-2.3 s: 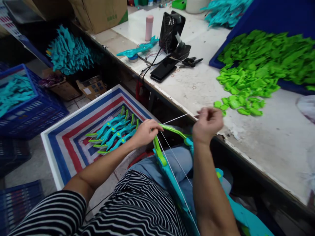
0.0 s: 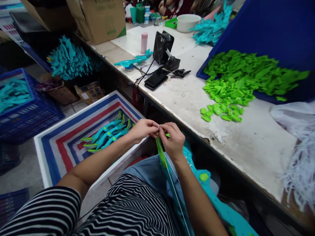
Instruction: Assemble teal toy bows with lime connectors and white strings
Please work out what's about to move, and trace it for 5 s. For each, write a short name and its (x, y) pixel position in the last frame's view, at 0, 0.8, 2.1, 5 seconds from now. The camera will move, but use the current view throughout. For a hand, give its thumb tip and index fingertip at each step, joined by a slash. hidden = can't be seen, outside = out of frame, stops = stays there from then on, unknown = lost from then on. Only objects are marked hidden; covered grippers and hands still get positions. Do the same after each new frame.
teal toy bow with lime tips: (203, 178) (203, 178) (190, 187) hidden
teal toy bow with lime tips: (181, 208) (184, 222) (175, 208) (113, 143)
white string: (176, 193) (160, 189) outside hidden
left hand: (160, 130)/(161, 129) (156, 136)/(157, 139) (138, 183)/(148, 185) (110, 145)/(110, 141)
right hand: (161, 126)/(158, 128) (161, 136)/(157, 137) (200, 198)/(192, 191) unknown

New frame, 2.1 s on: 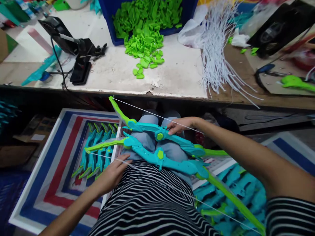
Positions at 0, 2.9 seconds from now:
teal toy bow with lime tips: (160, 157) (103, 154)
left hand: (122, 166)/(132, 161) (102, 158)/(101, 155)

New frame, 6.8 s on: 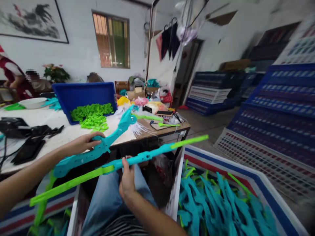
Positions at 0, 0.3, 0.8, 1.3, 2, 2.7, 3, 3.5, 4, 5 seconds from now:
teal toy bow with lime tips: (91, 152) (110, 166) (114, 170) (122, 169) stops
teal toy bow with lime tips: (138, 159) (124, 186) (121, 186) (124, 191) stops
small lime connector: hidden hidden hidden hidden (120, 137) (118, 152) (120, 165) (121, 166) (122, 166) hidden
left hand: (103, 142)/(105, 138) (115, 161)/(117, 160) (119, 161)/(118, 160) (122, 164)/(123, 162) (123, 163)/(122, 160) (118, 161)/(120, 163) (122, 159)/(121, 165) (122, 162)/(122, 164) (123, 164)/(122, 160) (121, 161)/(119, 165)
right hand: (124, 157)/(126, 156) (105, 187)/(104, 191) (108, 210)/(107, 197) unknown

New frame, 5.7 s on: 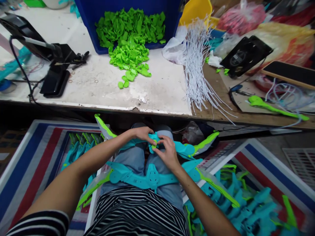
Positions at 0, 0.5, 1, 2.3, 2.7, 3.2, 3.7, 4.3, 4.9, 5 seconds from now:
teal toy bow with lime tips: (152, 179) (152, 179) (153, 177) (153, 170) (151, 170) (151, 170) (151, 177) (147, 173) stops
small lime connector: hidden (125, 82) (128, 86) (151, 171) (150, 171) (150, 171) hidden hidden hidden hidden
small lime connector: (121, 85) (121, 85) (121, 85) (121, 85) (121, 85) (121, 85) (121, 85) (139, 93) (160, 102) (156, 114)
left hand: (157, 145)/(151, 140) (153, 147)/(157, 141) (152, 184)/(150, 165) (155, 165)/(151, 164) (154, 172)/(148, 164) (153, 170)/(146, 163) (147, 179)/(154, 170) (147, 182)/(156, 163) (150, 167)/(151, 155) (150, 163)/(151, 159)
right hand: (153, 146)/(155, 140) (157, 119)/(154, 119) (129, 88)/(130, 89) (150, 174)/(149, 164) (149, 171)/(150, 161) (147, 170)/(149, 159) (159, 144)/(152, 140) (132, 91)/(133, 92) (159, 105)/(158, 103) (155, 120)/(154, 115)

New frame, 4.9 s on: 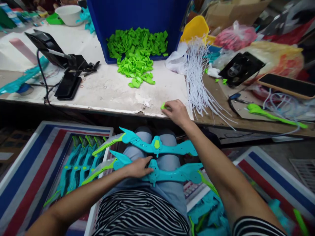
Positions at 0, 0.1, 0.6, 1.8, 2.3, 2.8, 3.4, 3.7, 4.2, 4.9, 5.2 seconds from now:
teal toy bow with lime tips: (154, 172) (153, 173) (152, 173) (150, 170) (150, 172) (149, 172) (150, 170) (147, 171) (147, 171) (154, 177) (157, 179)
small lime connector: (163, 107) (160, 117) (152, 173) (151, 175) (149, 176) (149, 175) stops
white string: hidden hidden hidden hidden hidden hidden hidden hidden (214, 101) (228, 142) (227, 147)
white string: hidden hidden hidden hidden hidden hidden hidden hidden (215, 98) (236, 140) (239, 145)
left hand: (154, 169)/(155, 158) (154, 165)/(154, 162) (156, 164)/(153, 166) (154, 174)/(154, 166) (154, 174)/(154, 164) (155, 172)/(152, 166) (152, 173)/(153, 165) (151, 169)/(150, 161) (151, 168)/(148, 158) (233, 213)/(226, 213) (237, 212)/(234, 216)
right hand: (163, 109)/(162, 108) (160, 123)/(158, 118) (153, 178)/(148, 172) (148, 177)/(150, 162) (148, 179)/(150, 168) (147, 176)/(150, 168) (147, 173)/(150, 160) (178, 159)/(175, 152) (227, 115)/(221, 116) (256, 209)/(252, 208) (249, 214)/(244, 213)

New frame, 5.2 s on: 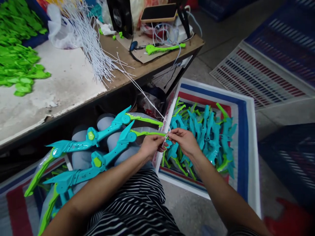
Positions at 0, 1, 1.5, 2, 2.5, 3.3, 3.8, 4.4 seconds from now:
white string: (144, 95) (149, 102) (143, 104) (140, 155) (125, 165) (136, 161) stops
white string: (141, 90) (145, 95) (139, 92) (142, 98) (134, 103) (136, 102) (145, 106) (131, 110)
left hand: (167, 136)/(166, 140) (163, 141)/(165, 140) (169, 140)/(169, 141) (119, 168)/(114, 178) (75, 182)/(78, 178) (147, 127)/(150, 128) (162, 128)/(163, 128) (135, 125)/(133, 128)
right hand: (166, 133)/(169, 133) (172, 136)/(172, 137) (171, 138)/(169, 138) (169, 135)/(171, 136) (173, 132)/(174, 132) (166, 119)/(163, 121) (159, 125)/(159, 125) (158, 124)/(157, 119)

